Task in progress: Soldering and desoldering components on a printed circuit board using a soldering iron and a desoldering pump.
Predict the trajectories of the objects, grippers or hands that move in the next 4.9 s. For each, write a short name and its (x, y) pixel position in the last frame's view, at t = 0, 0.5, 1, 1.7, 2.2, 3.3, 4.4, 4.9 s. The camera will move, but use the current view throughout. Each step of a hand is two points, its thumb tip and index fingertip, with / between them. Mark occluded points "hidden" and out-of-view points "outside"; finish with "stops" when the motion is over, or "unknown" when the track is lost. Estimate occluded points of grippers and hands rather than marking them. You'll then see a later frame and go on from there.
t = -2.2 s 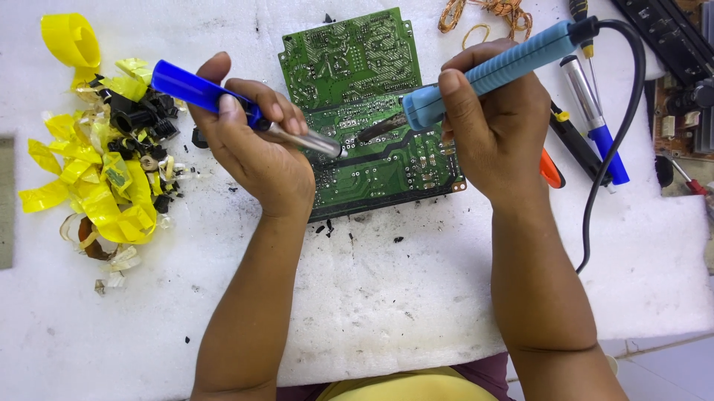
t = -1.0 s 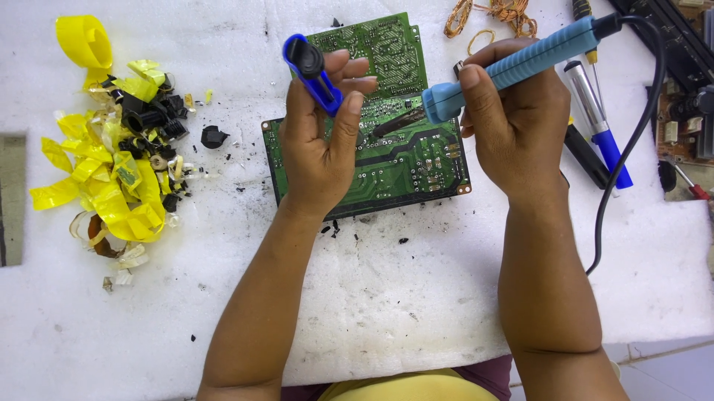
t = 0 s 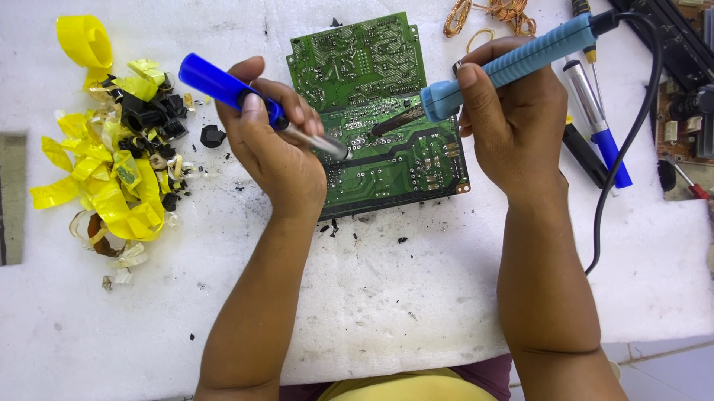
light blue soldering iron: (489, 77) (490, 77) (484, 84) (367, 177) (359, 176) (149, 117) (169, 114) (179, 153)
blue and silver desoldering pump: (266, 109) (286, 104) (317, 107) (349, 102) (340, 102) (472, 68) (481, 76) (489, 74)
left hand: (259, 100)/(263, 71) (280, 97)/(293, 71) (343, 103)/(307, 49) (382, 108)/(308, 54) (378, 137)/(281, 55) (78, 65)/(192, 48) (92, 59)/(168, 65) (98, 112)/(166, 106)
right hand: (466, 65)/(472, 66) (465, 66)/(469, 66) (454, 78)/(462, 74) (323, 233)/(388, 115) (569, 277)/(550, 269) (462, 69)/(474, 21) (585, 73)/(462, 81) (500, 52)/(478, 72)

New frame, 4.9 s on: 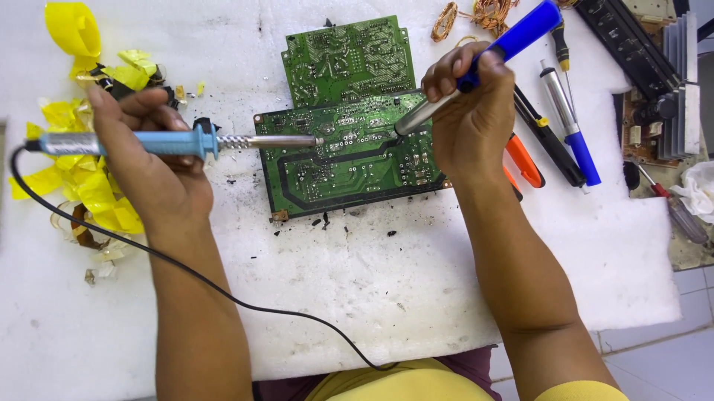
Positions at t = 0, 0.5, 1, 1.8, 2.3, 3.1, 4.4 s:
light blue soldering iron: (173, 143) (198, 144) (202, 142) (230, 118) stops
blue and silver desoldering pump: (473, 76) (454, 78) (452, 81) (438, 62) (513, 61) (448, 81) (486, 63)
left hand: (93, 97)/(160, 96) (138, 100)/(192, 106) (148, 97)/(198, 105) (221, 113)/(208, 89) (216, 114)/(206, 92) (224, 116)/(199, 83) (220, 118)/(198, 88)
right hand: (483, 56)/(463, 73) (465, 64)/(443, 78) (469, 64)/(440, 78) (440, 52)/(420, 40) (603, 40)/(508, 70) (460, 69)/(438, 86) (538, 35)/(490, 61)

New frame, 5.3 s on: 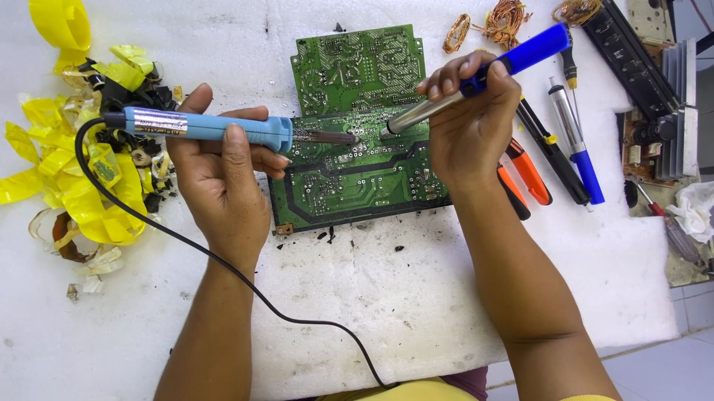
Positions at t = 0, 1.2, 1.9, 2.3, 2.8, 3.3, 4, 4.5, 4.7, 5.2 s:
light blue soldering iron: (236, 129) (236, 127) (251, 126) (256, 127) (216, 125) (215, 129) (226, 132) (233, 130) (232, 131) (226, 131)
blue and silver desoldering pump: (473, 85) (499, 84) (482, 86) (473, 79) (485, 70) (493, 94) (472, 92) (463, 84) (456, 87) (526, 78)
left hand: (232, 128)/(209, 96) (220, 124)/(203, 96) (243, 124)/(228, 98) (248, 125)/(237, 103) (204, 122)/(186, 96) (205, 126)/(186, 96) (218, 129)/(197, 99) (227, 129)/(207, 100) (225, 128)/(205, 99) (217, 130)/(196, 100)
right hand: (493, 67)/(467, 79) (558, 60)/(502, 79) (501, 69)/(478, 77) (466, 67)/(460, 59) (513, 53)/(495, 36) (595, 74)/(493, 98) (501, 73)/(468, 83) (441, 76)/(443, 72) (444, 78)/(440, 71) (635, 63)/(530, 75)

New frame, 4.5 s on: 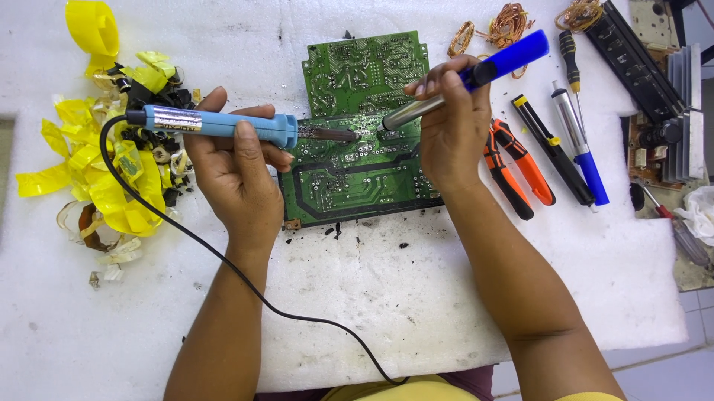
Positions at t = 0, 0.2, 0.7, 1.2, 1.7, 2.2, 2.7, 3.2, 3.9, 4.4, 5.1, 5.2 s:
light blue soldering iron: (248, 127) (247, 128) (241, 128) (242, 129) (251, 128) (247, 128) (242, 128) (242, 127) (265, 132) stops
blue and silver desoldering pump: (464, 85) (457, 87) (524, 77) (491, 85) (467, 93) (454, 93) (475, 75) (513, 61) (503, 94) (470, 102) (455, 93) (457, 90)
left hand: (242, 126)/(225, 99) (240, 125)/(223, 98) (233, 126)/(215, 99) (235, 125)/(217, 99) (244, 126)/(226, 101) (239, 127)/(221, 100) (232, 127)/(214, 99) (232, 125)/(217, 98) (257, 129)/(247, 103) stops
right hand: (444, 77)/(445, 73) (446, 79)/(442, 72) (626, 61)/(527, 75) (509, 65)/(496, 75) (485, 78)/(465, 85) (426, 93)/(432, 82) (492, 50)/(487, 49) (551, 45)/(511, 25) (550, 65)/(495, 93) (483, 84)/(459, 100) (441, 90)/(434, 78) (445, 89)/(437, 75)

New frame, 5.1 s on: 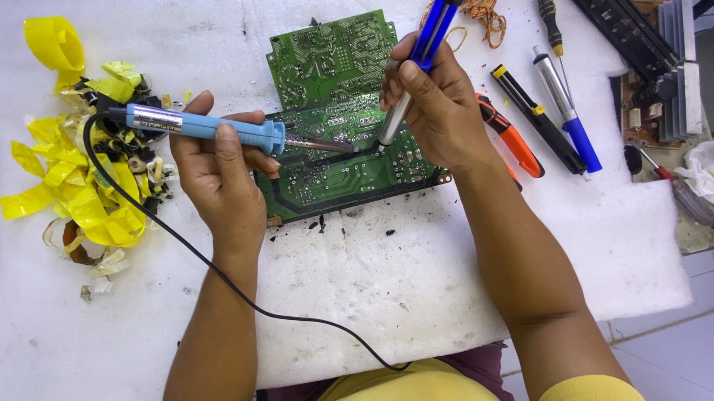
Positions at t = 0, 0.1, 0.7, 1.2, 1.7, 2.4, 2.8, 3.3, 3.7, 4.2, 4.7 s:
light blue soldering iron: (233, 131) (232, 131) (230, 132) (231, 132) (225, 131) (150, 131) (127, 135) (149, 134) (164, 135) (161, 133) (157, 135)
blue and silver desoldering pump: (418, 69) (420, 67) (450, 72) (436, 75) (414, 78) (435, 57) (441, 83) (410, 89) (380, 98) (363, 98) (349, 102)
left hand: (223, 129)/(212, 102) (222, 129)/(211, 102) (219, 129)/(208, 102) (220, 128)/(207, 101) (214, 127)/(202, 101) (130, 129)/(109, 98) (106, 127)/(90, 101) (125, 127)/(109, 97) (142, 124)/(131, 98) (138, 125)/(126, 97) (132, 126)/(119, 101)
right hand: (403, 68)/(396, 56) (407, 66)/(398, 52) (491, 35)/(445, 73) (446, 54)/(429, 69) (419, 81)/(395, 86) (452, 42)/(429, 27) (530, 49)/(439, 92) (417, 71)/(405, 85) (390, 82)/(372, 96) (338, 112)/(332, 91) (332, 117)/(322, 84)

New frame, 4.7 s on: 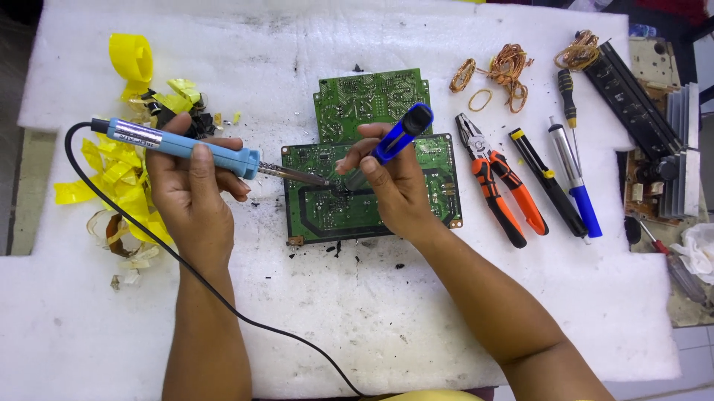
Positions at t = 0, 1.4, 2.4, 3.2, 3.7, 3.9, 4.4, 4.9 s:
blue and silver desoldering pump: (384, 150) (441, 139) (444, 150) (410, 148) (406, 149) (424, 138) (444, 156) (438, 146)
left hand: (197, 146)/(189, 122) (196, 149)/(188, 123) (196, 148)/(189, 123) (213, 149)/(205, 122) (210, 151)/(202, 124) (203, 151)/(197, 124) stops
right hand: (367, 161)/(363, 132) (439, 148)/(431, 112) (454, 137)/(434, 150) (432, 137)/(396, 149) (398, 152)/(386, 140) (421, 135)/(409, 126) (505, 144)/(438, 161) (461, 132)/(429, 146)

